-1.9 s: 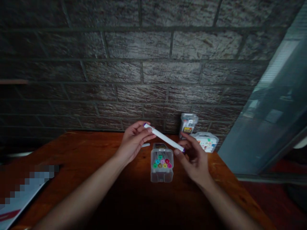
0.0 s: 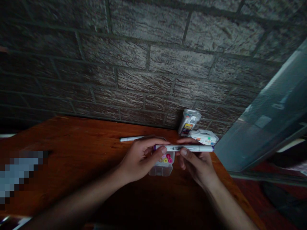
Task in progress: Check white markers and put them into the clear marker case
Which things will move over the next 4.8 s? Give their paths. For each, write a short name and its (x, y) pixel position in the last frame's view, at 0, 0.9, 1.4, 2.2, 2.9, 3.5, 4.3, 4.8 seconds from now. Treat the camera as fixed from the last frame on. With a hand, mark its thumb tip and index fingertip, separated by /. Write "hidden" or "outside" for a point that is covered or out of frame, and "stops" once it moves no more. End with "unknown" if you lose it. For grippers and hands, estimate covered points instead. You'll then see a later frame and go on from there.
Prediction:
white marker with purple ends: (183, 148) (170, 139) (170, 141) stops
left hand: (167, 148)/(172, 145) (157, 137)/(159, 135) (158, 139)/(160, 136) stops
right hand: (180, 148)/(178, 142) (185, 142)/(181, 137) (182, 143)/(180, 139) stops

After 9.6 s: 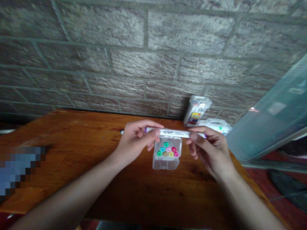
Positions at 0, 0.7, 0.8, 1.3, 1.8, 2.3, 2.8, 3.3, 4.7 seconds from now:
right hand: (190, 134)/(189, 130) (191, 134)/(189, 130) (192, 134)/(190, 130) (191, 135)/(190, 130) (191, 134)/(190, 132) (188, 136)/(189, 133) (191, 136)/(190, 129) (192, 133)/(191, 130) (197, 131)/(192, 127)

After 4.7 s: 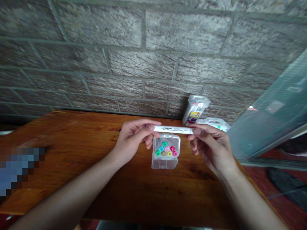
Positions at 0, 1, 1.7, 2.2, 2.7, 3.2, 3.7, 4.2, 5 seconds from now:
left hand: (157, 127)/(162, 124) (152, 124)/(159, 121) (149, 123)/(159, 119) (147, 123)/(159, 119) (157, 127)/(161, 121) (162, 131)/(161, 127) (163, 133)/(162, 130) (160, 131)/(161, 127) (155, 125)/(158, 123)
right hand: (195, 130)/(190, 126) (201, 128)/(193, 124) (204, 128)/(194, 124) (205, 128)/(194, 124) (195, 130)/(191, 125) (189, 133)/(190, 130) (187, 135)/(190, 130) (191, 133)/(190, 128) (196, 130)/(194, 128)

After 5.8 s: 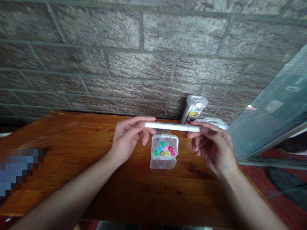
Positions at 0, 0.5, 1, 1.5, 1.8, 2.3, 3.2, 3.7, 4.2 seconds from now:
left hand: (148, 123)/(155, 118) (146, 123)/(155, 117) (145, 122)/(154, 117) (148, 121)/(154, 118) (155, 127)/(157, 122) (160, 132)/(158, 130) (159, 131)/(156, 129) stops
right hand: (199, 127)/(192, 123) (201, 127)/(193, 123) (202, 126)/(192, 123) (197, 128)/(193, 122) (191, 130)/(190, 125) (184, 134)/(189, 131) (186, 133)/(189, 131) stops

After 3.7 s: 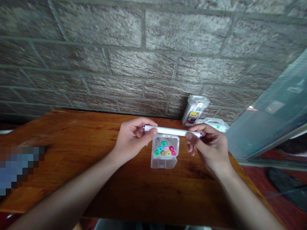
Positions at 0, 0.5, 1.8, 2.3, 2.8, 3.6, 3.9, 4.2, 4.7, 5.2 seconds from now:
left hand: (160, 130)/(158, 129) (159, 129)/(158, 126) (160, 131)/(159, 129) (160, 131)/(160, 128) (158, 129)/(160, 126) (161, 130)/(160, 128) (159, 130)/(159, 127) (156, 125)/(159, 124) (154, 123)/(157, 122) (152, 122)/(157, 119)
right hand: (186, 134)/(190, 132) (188, 133)/(191, 131) (186, 135)/(191, 133) (185, 135)/(190, 133) (189, 133)/(191, 132) (186, 133)/(190, 132) (187, 133)/(190, 132) (191, 131)/(192, 129) (195, 128)/(191, 125) (197, 127)/(194, 125)

